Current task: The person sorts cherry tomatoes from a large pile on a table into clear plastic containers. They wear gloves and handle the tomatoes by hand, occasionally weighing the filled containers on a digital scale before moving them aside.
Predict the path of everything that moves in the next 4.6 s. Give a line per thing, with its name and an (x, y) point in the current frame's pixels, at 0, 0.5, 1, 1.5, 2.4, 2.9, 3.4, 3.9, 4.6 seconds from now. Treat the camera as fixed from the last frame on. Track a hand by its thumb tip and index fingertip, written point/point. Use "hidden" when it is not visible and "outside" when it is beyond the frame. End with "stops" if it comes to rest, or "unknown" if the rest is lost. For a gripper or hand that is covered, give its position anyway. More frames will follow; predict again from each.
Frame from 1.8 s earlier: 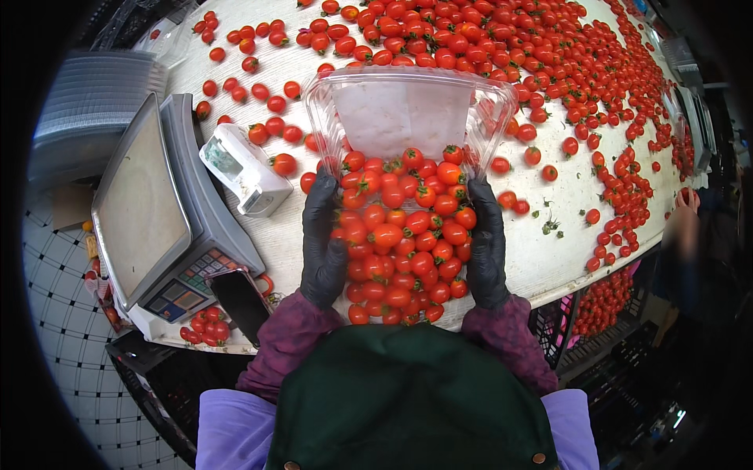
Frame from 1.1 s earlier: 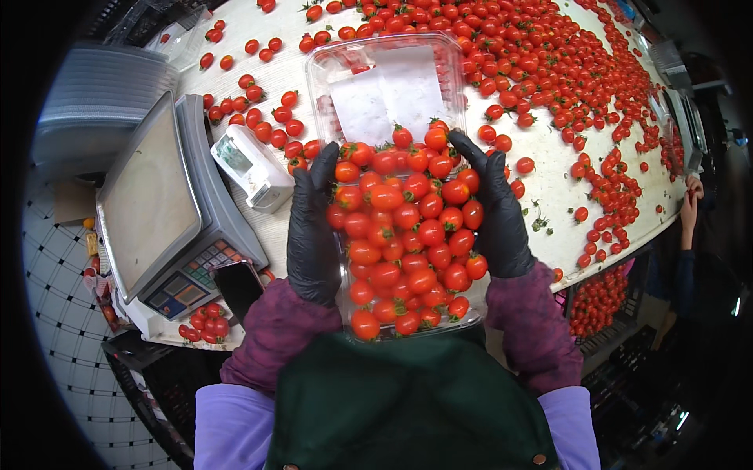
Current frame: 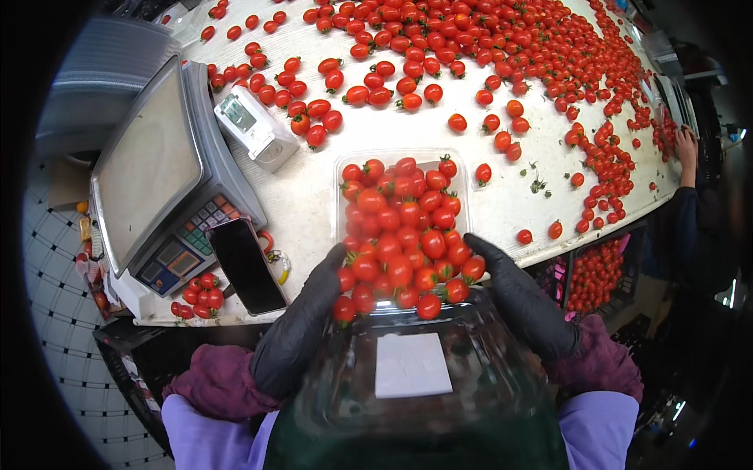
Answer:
clear clamshell box of tomatoes with red label: (406, 264) (404, 244) (402, 240) (402, 240) (402, 240) (401, 243) (397, 243) (396, 237) (361, 175)
cherry tomato with green stem: hidden hidden hidden hidden (451, 154) (501, 190) (486, 211) hidden hidden
left hand: (340, 258)/(361, 244) (351, 283)/(347, 239) (384, 261)/(377, 221) (382, 254)/(386, 219) (375, 260)/(368, 238) (319, 251)/(332, 256) (317, 252)/(352, 269) (325, 258)/(356, 277) (211, 210)/(272, 162)
right hand: (483, 251)/(456, 243) (478, 259)/(462, 238) (454, 228)/(462, 192) (457, 263)/(457, 249) (451, 159)/(454, 145) (506, 197)/(505, 175) (486, 217)/(489, 204) (528, 185)/(520, 170) (491, 194)/(486, 190)

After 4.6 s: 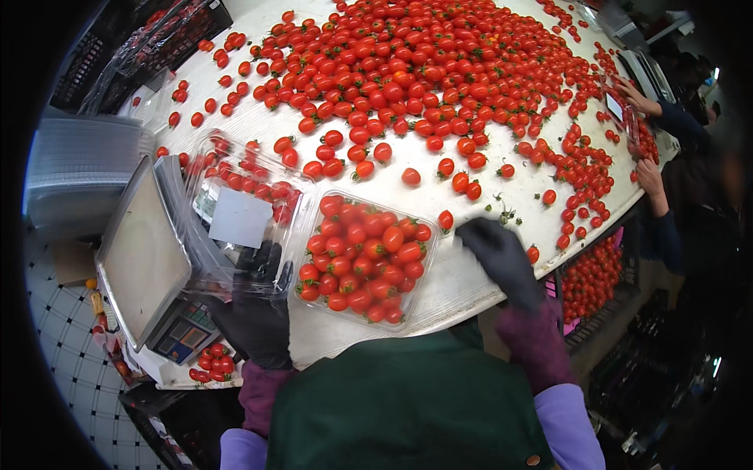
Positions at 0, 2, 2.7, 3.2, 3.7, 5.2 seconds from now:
clear clamshell box of tomatoes with red label: (329, 247) (132, 268) (129, 267) (127, 262) (147, 271) (145, 260)
left hand: (207, 295)/(251, 247) (164, 312)/(125, 283) (163, 308)/(133, 281) (157, 308)/(133, 276) (255, 325)/(234, 302) (161, 280)/(147, 267)
right hand: (456, 241)/(453, 236) (130, 232)/(172, 221) (139, 243)/(169, 242) (142, 247)/(165, 248) (250, 207)/(265, 209) (342, 349)/(342, 343)

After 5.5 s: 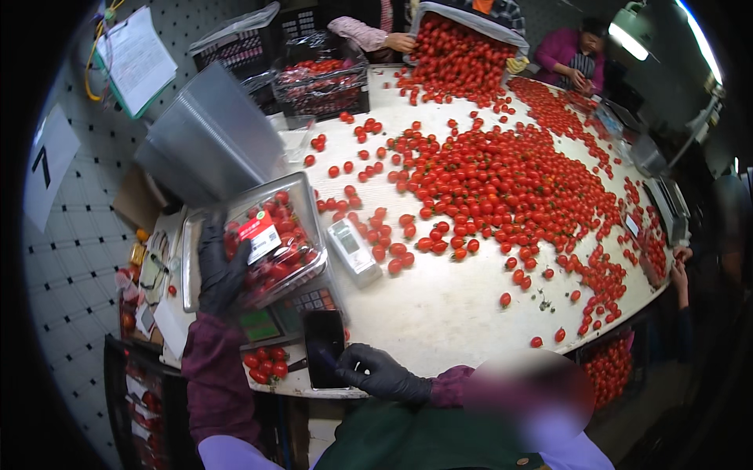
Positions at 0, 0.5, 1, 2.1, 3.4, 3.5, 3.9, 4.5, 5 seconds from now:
clear clamshell box of tomatoes with red label: (266, 244) (264, 248) (249, 228) (82, 318) hidden hidden hidden hidden hidden
clear plastic clamshell box: hidden hidden hidden hidden hidden hidden (172, 74) (485, 297) (467, 296)
left hand: (246, 244)/(231, 214) (244, 271)/(247, 226) (217, 218)/(226, 198) unknown
right hand: (341, 371)/(342, 365) (320, 326)/(326, 319) (289, 253)/(294, 249) (426, 335)/(422, 329) (414, 345)/(410, 336) (408, 348)/(404, 339) (412, 340)/(410, 331) (516, 299)/(500, 278) (498, 297)/(485, 281)

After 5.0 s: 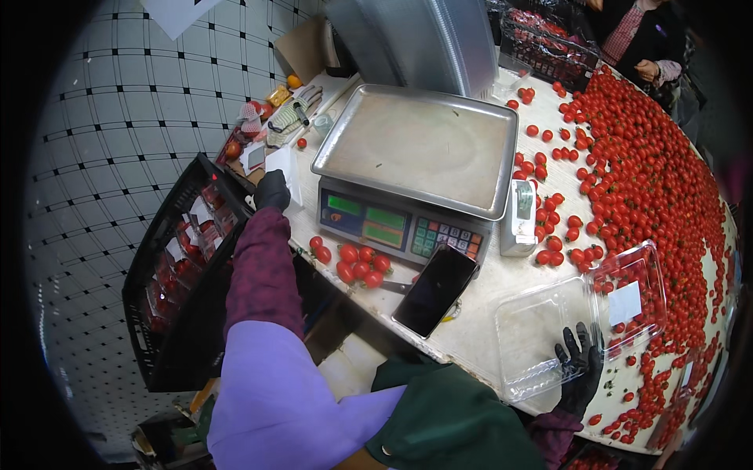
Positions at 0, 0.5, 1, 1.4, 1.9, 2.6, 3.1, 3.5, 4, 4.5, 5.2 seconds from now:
clear plastic clamshell box: (574, 327) (565, 315) (561, 317) (559, 325) (566, 318) (577, 311) (628, 406) (639, 435) (637, 431) (647, 380) (647, 380)
white paper liner: (284, 176) (529, 302) (528, 318) (528, 318) (528, 318) (528, 318) (584, 395) (622, 419) (616, 416) (618, 377) (618, 377)
white paper liner: hidden hidden hidden (284, 175) (459, 237) (551, 335) (594, 414) (619, 441) (612, 439) (620, 396) (620, 396)
left hand: (278, 184)/(280, 181) (490, 314)/(502, 309) (391, 187)/(395, 182) (273, 183)/(273, 178) (440, 266)/(453, 252) (513, 368)/(538, 366) (575, 338)/(593, 334) (620, 335)/(633, 337) (614, 372)/(627, 374) (632, 266)/(634, 259) (557, 293)/(580, 270)
right hand: (597, 348)/(594, 324) (580, 329)/(584, 309) (588, 337)/(586, 318) (591, 343)/(589, 325) (583, 332)/(584, 315) (586, 331)/(586, 319) (622, 429)/(625, 405) outside/(623, 459) (613, 465)/(617, 454) (614, 435)/(625, 439) (569, 323)/(590, 301)

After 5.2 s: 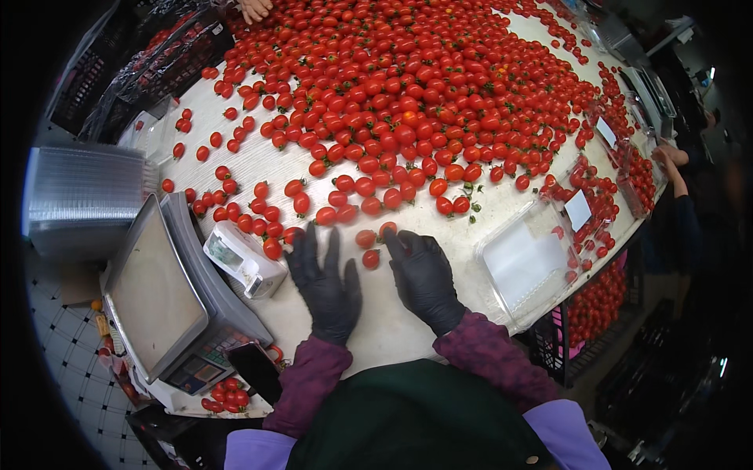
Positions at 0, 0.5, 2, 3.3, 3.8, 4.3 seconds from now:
left hand: (348, 261)/(337, 228) (414, 272)/(417, 227) (349, 294)/(321, 265) (361, 267)/(348, 228) (354, 220)/(330, 183) (334, 174)/(307, 149)
right hand: (396, 263)/(390, 226) (462, 155)/(467, 142) (247, 216)/(242, 197) (396, 268)/(388, 246) (405, 138)/(397, 123) (623, 283)/(626, 269)

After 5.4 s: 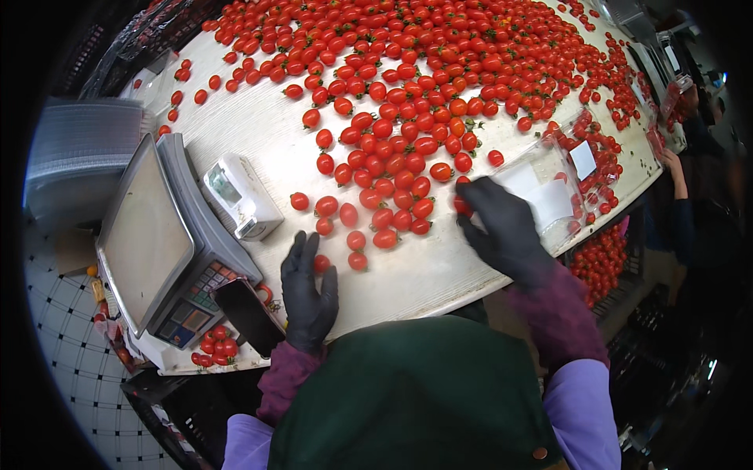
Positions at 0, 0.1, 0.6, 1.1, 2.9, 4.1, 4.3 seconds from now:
red cherry tomato: (464, 204) (571, 224) hidden hidden hidden hidden hidden
red cherry tomato: hidden hidden hidden hidden (534, 220) (542, 199) (542, 199)
left hand: (330, 271)/(317, 236) (333, 278)/(328, 246) (377, 265)/(350, 224) (385, 248)/(380, 220) (348, 223)/(321, 185) (384, 234)/(383, 198) (385, 230)/(383, 197)
right hand: (474, 213)/(471, 198) (567, 239)/(573, 216) (412, 253)/(414, 206) (400, 242)/(393, 208) (509, 235)/(520, 204) (525, 236)/(544, 214) (474, 271)/(488, 228)

